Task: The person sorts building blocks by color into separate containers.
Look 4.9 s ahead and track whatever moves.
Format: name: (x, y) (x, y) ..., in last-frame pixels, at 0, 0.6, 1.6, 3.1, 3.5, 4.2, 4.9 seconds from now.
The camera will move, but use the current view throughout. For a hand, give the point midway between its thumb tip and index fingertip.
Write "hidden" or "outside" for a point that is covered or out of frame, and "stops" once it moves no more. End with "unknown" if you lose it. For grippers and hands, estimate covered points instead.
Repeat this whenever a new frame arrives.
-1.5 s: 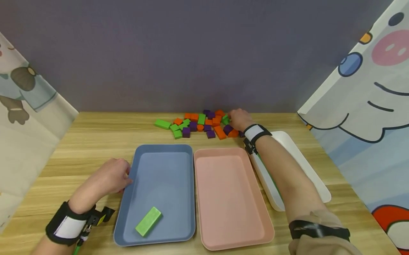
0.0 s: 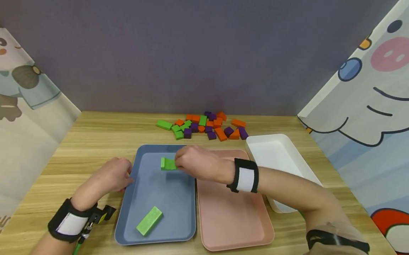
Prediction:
green arch block: (171, 164) (166, 203) stops
medium green rectangular block: (203, 120) (203, 120) (203, 120) (202, 122) (202, 122) (201, 121) (163, 180)
right hand: (178, 169) (174, 206) (178, 161) (202, 122) (203, 124) (200, 123) (162, 183)

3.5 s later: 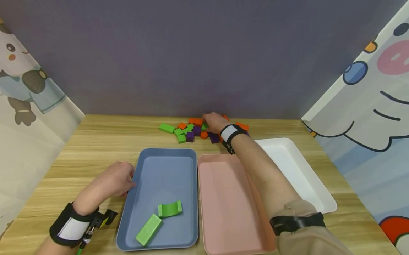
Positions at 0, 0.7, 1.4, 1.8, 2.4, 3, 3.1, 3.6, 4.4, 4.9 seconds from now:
medium green rectangular block: (204, 125) (204, 125) (166, 185) (167, 191) stops
small green square block: (181, 138) (181, 138) (181, 138) (181, 138) (181, 138) (181, 138) (181, 138) (181, 138) (181, 139) (172, 152)
right hand: (206, 127) (203, 127) (164, 187) (165, 194) (164, 186) (174, 143) (176, 141) (182, 140) (180, 141) (171, 157)

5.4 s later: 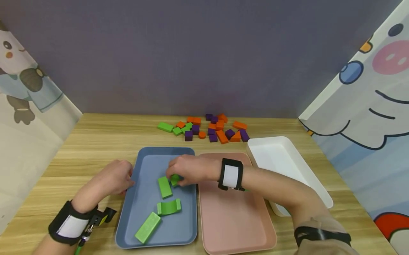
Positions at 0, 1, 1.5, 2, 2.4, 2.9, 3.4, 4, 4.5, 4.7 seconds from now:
small green square block: (177, 131) (177, 131) (177, 131) (177, 131) (177, 131) (177, 135) (177, 135) (159, 163) (146, 206) (147, 207)
right hand: (174, 184) (176, 184) (173, 152) (176, 134) (177, 135) (176, 137) (176, 137) (157, 168) (143, 209) (144, 211)

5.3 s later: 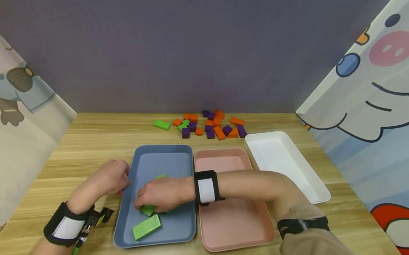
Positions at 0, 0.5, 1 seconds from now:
right hand: (146, 213) (153, 165) (176, 127)

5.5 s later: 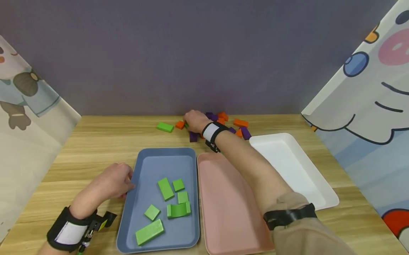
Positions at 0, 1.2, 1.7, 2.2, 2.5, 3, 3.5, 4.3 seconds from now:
small green square block: (187, 125) (161, 157) (149, 206) (149, 203) (150, 201) (152, 197) stops
right hand: (188, 127) (159, 162) (146, 207) (147, 202) (149, 202) (150, 191) (159, 147) (169, 124)

